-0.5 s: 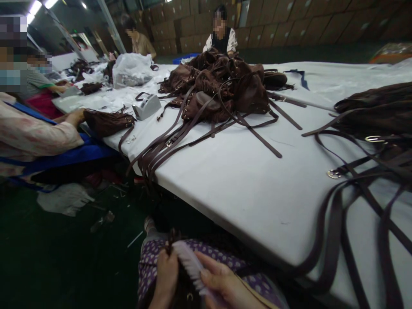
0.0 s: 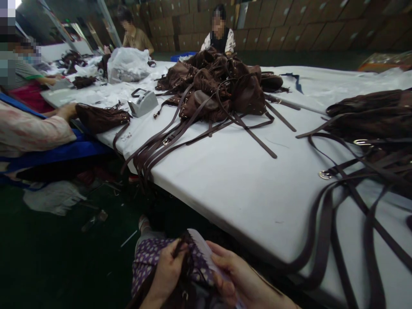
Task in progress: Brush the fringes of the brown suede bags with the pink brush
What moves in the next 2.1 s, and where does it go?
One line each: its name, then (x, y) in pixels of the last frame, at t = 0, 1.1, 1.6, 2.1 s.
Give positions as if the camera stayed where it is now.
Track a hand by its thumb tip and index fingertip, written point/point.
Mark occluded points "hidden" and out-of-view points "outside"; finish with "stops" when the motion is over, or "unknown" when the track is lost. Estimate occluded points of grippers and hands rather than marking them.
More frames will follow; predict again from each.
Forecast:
pink brush: (207, 257) (188, 269) (237, 248) (207, 275)
brown suede fringed bag: (177, 292) hidden (162, 291) (180, 296)
right hand: (208, 257)/(196, 247) (202, 275)/(182, 251) (237, 252)/(225, 247) (196, 249)/(192, 267)

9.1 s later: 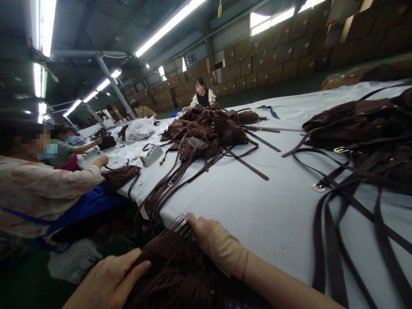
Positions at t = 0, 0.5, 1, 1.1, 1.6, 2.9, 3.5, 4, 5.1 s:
pink brush: (187, 222) (221, 174) (201, 177) (197, 178) (230, 180) (355, 205) (278, 208) (267, 234) (247, 235)
brown suede fringed bag: (177, 275) (182, 230) (197, 248) (197, 249) (203, 230) (243, 203) (239, 199) (236, 196) (224, 195)
left hand: (145, 263)/(146, 272) (181, 206)/(175, 205) (202, 195)/(200, 192) (193, 192)/(197, 187) (195, 247)/(166, 231) (228, 164)/(227, 166) (221, 162)/(221, 167) (216, 156)/(214, 163) (209, 156)/(206, 163)
right hand: (198, 226)/(189, 220) (234, 183)/(224, 184) (192, 212)/(189, 188) (189, 207)/(186, 187) (211, 186)/(215, 179) (352, 201)/(335, 211) (301, 206)/(291, 208) (282, 230)/(269, 232) (257, 229)/(245, 219)

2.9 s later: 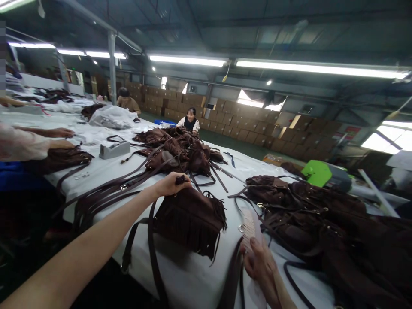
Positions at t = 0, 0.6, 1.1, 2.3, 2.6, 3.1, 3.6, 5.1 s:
pink brush: (251, 236) (212, 229) (196, 253) (181, 249) (194, 224) (184, 246) (216, 228) (164, 225)
brown suede fringed bag: (189, 221) (187, 217) (185, 214) (175, 210) (176, 207) (172, 217) (170, 214) (169, 213)
left hand: (191, 184)/(189, 186) (185, 181)/(183, 185) (183, 174)/(179, 179) (177, 172)/(171, 177) (172, 198)/(174, 175) (187, 212)/(185, 219) (177, 204)/(181, 210) (167, 244)/(175, 238)
right hand: (250, 233)/(241, 239) (225, 230)/(219, 231) (207, 251)/(197, 251) (191, 245)/(184, 236) (200, 221)/(194, 216) (188, 251)/(181, 244) (208, 237)/(212, 239) (166, 238)/(166, 228)

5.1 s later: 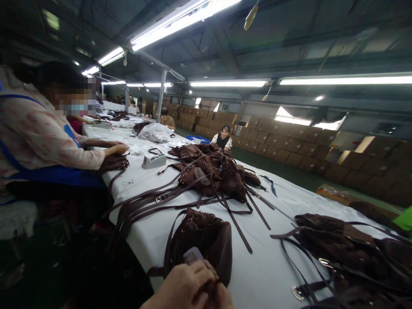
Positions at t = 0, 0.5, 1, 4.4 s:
pink brush: (195, 258) outside (255, 299) (228, 262)
brown suede fringed bag: (201, 244) (205, 253) (203, 254) (207, 259)
left hand: (201, 290)/(211, 285) (246, 278)/(246, 270) (236, 298)/(243, 276) (204, 276)/(198, 292)
right hand: (197, 278)/(197, 263) outside/(236, 302) outside/(250, 293) (239, 271)/(231, 250)

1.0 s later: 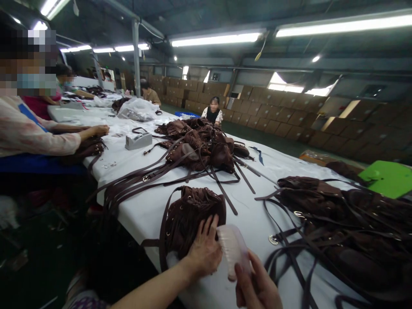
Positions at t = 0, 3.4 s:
pink brush: (235, 253) (210, 227)
left hand: (221, 252)/(228, 235) (188, 241)/(185, 253)
right hand: (235, 264)/(232, 249) (220, 233)/(214, 216)

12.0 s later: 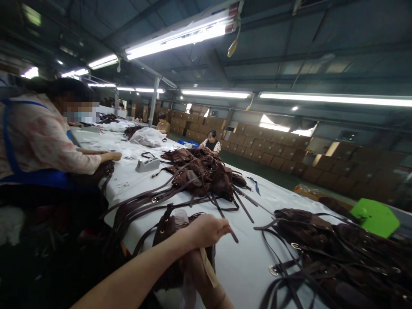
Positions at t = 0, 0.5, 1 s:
pink brush: hidden (204, 250) (200, 262)
left hand: (229, 225)/(221, 229) (198, 249)/(199, 236) (199, 247)/(199, 247)

